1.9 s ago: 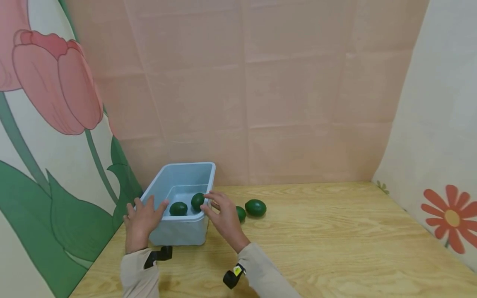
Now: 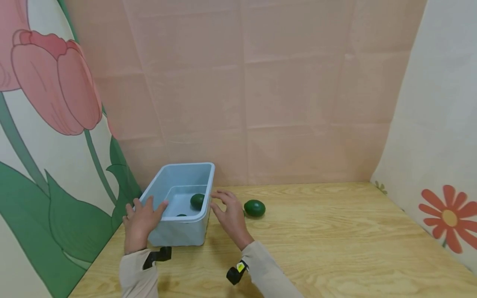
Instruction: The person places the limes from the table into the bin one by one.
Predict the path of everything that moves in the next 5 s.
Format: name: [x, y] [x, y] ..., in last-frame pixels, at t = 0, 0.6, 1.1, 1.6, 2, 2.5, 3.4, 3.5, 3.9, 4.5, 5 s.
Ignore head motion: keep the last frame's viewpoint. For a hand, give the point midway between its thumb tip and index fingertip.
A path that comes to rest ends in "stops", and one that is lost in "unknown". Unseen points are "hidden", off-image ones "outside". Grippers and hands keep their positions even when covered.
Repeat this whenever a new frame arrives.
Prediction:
right hand: [219, 200] [222, 199] [225, 199] [227, 200] [228, 201] [229, 203] [232, 207] [233, 208] [233, 210] [235, 212] [237, 212]

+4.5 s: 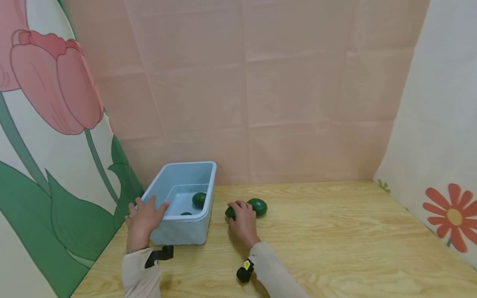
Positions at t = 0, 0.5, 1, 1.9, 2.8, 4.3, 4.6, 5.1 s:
green lime: [232, 213] [232, 213] [232, 212] [232, 209] [231, 206] [232, 202] stops
right hand: [237, 211] [239, 211] [239, 210] [239, 207] [238, 203] [239, 199] stops

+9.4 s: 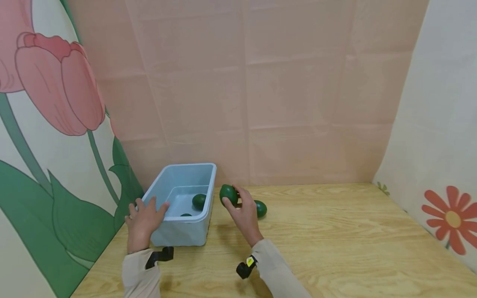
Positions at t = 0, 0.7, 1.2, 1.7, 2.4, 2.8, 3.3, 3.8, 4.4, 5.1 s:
green lime: [229, 195] [227, 195] [225, 195] [223, 195] [220, 195] [218, 195] [217, 194] [217, 194] [209, 188] [186, 205]
right hand: [236, 191] [234, 190] [232, 190] [231, 190] [228, 190] [226, 191] [225, 191] [228, 195] [224, 197] [220, 199]

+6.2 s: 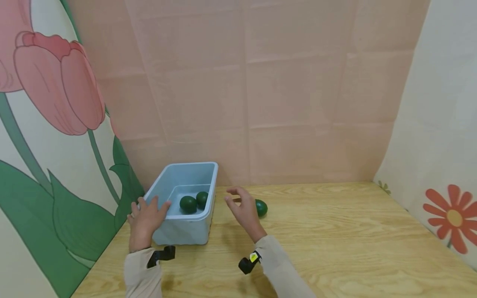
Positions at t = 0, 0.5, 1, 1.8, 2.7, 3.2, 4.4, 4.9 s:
right hand: [234, 193] [237, 192] [241, 192] [245, 193] [250, 194] [252, 196] [259, 205] [262, 204]

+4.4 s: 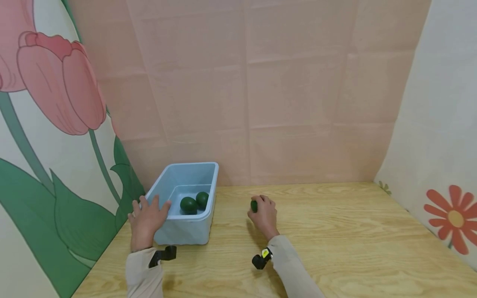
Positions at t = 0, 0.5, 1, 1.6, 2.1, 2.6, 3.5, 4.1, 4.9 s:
green lime: [255, 205] [256, 205] [256, 206] [255, 205] [254, 203] [251, 200] [243, 199] [241, 201] [237, 198]
right hand: [259, 205] [262, 204] [263, 204] [262, 203] [261, 201] [258, 198] [251, 194] [248, 195] [245, 193]

